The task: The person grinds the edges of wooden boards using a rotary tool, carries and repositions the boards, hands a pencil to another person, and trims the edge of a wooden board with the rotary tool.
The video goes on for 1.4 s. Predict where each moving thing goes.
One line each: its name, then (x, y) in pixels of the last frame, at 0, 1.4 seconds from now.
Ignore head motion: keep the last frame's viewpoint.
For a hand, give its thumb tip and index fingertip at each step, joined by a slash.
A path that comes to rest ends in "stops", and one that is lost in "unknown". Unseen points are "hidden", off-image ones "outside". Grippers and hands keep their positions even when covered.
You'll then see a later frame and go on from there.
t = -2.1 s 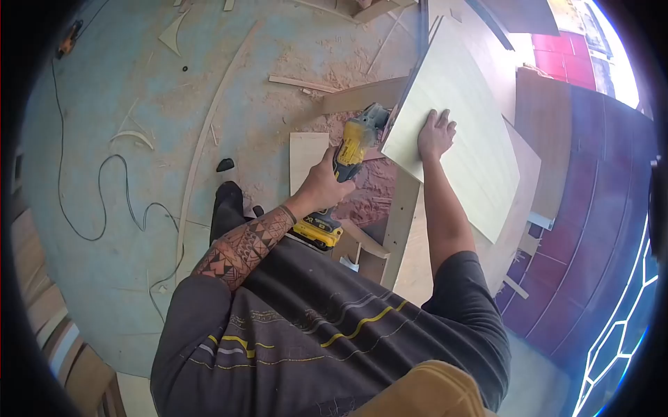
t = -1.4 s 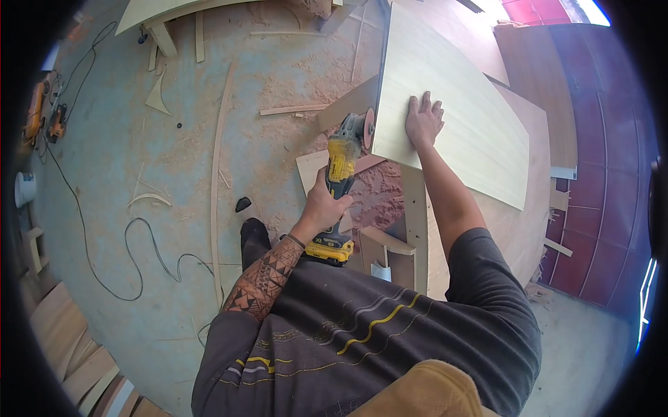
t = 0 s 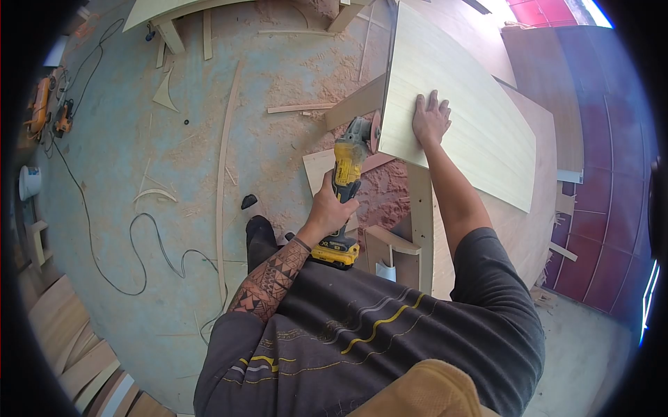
yellow cordless angle grinder: (345, 179) (321, 180)
left hand: (355, 200)/(339, 173) (336, 202)/(320, 177)

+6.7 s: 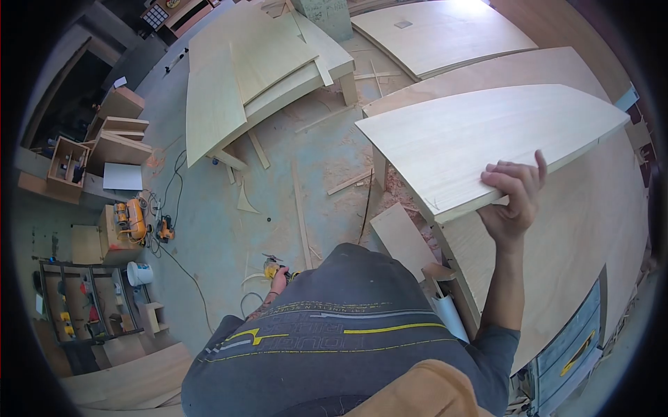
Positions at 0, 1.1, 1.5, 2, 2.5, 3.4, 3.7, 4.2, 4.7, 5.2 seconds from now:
yellow cordless angle grinder: hidden (244, 292) (232, 274) (199, 230) (178, 165) (252, 62) stops
pale smooth plywood board: (491, 136) (463, 132) (462, 119) stops
pale plywood board with dark grain streaks: (212, 89) (212, 89) (212, 89) (212, 89) (212, 89) (219, 100) (219, 98) (221, 107) (221, 107) (212, 101)
right hand: (465, 191)/(485, 179) (370, 213)/(384, 191) (282, 150)/(287, 139) (251, 143)/(258, 140) (238, 128)/(250, 128) (250, 67)/(258, 62) (255, 64)/(263, 60) (254, 65)/(262, 61) (258, 80)/(271, 76) (239, 100)/(250, 106)

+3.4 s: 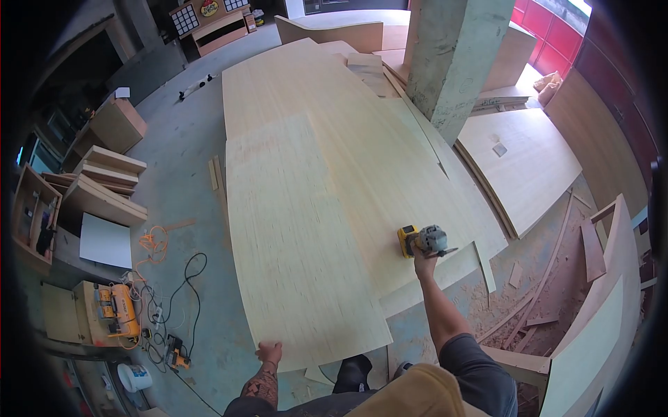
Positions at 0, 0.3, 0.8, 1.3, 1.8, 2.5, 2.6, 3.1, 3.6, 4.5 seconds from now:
pale plywood board with dark grain streaks: (294, 235) (296, 231) (297, 245) (297, 246) (306, 263) (385, 336) (381, 341) (369, 355) (466, 320) (544, 388)
left hand: (282, 343)/(259, 340) (279, 350)/(250, 345) (279, 349)/(255, 345) (276, 347)/(255, 345) (275, 361)/(268, 362) (323, 416)/(338, 409) (305, 406)/(328, 400) (299, 399)/(315, 387) (335, 396)/(344, 377) (525, 384)/(515, 381)
right hand: (412, 243)/(423, 236) (418, 237)/(428, 231) (416, 238)/(426, 232) (409, 262)/(428, 259) (393, 310)/(400, 312) (486, 363)/(490, 360) (483, 371)/(487, 367) outside outside outside

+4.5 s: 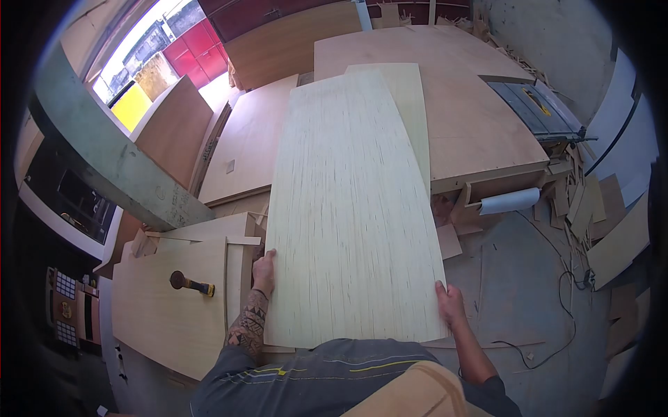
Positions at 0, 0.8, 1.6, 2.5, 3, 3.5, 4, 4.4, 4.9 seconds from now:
yellow cordless angle grinder: (192, 285) (192, 285) (192, 285) (192, 285) (192, 285) (190, 286) (231, 318) (295, 354) (349, 354)
pale plywood board with dark grain streaks: (350, 203) (361, 185) (372, 159) (373, 156) (370, 139) (373, 140) (381, 169) (372, 164) (372, 165)
left hand: (271, 252)/(275, 257) (279, 262)/(271, 263) (296, 210)/(295, 213) (293, 234)/(295, 238) (210, 287)/(207, 298) (195, 281)/(195, 284) (223, 317)/(229, 316) (279, 355)/(290, 349) (339, 356)/(351, 349)
right hand: (437, 283)/(433, 288) (430, 260)/(439, 264) (426, 209)/(433, 219) (447, 185)/(457, 190) (442, 240)/(461, 248) (414, 228)/(437, 220) (389, 182)/(401, 167) (357, 190)/(358, 173) (356, 193)/(357, 173)

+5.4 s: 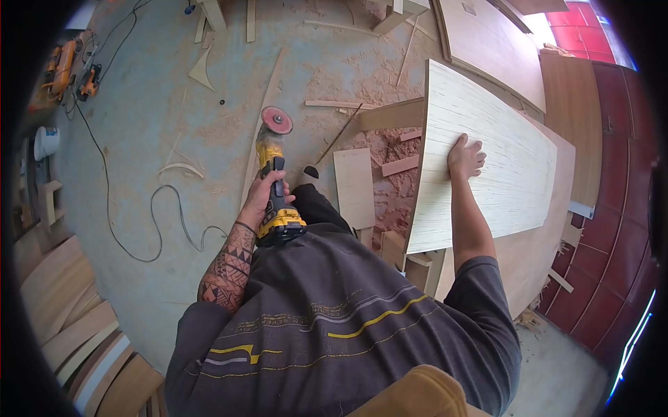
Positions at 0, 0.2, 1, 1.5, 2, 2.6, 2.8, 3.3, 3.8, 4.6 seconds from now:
yellow cordless angle grinder: (276, 177) (311, 167) (399, 103) (403, 99) stops
left hand: (282, 170)/(281, 173) (321, 166)/(311, 162) (412, 102)/(396, 94) (416, 98)/(400, 89) stops

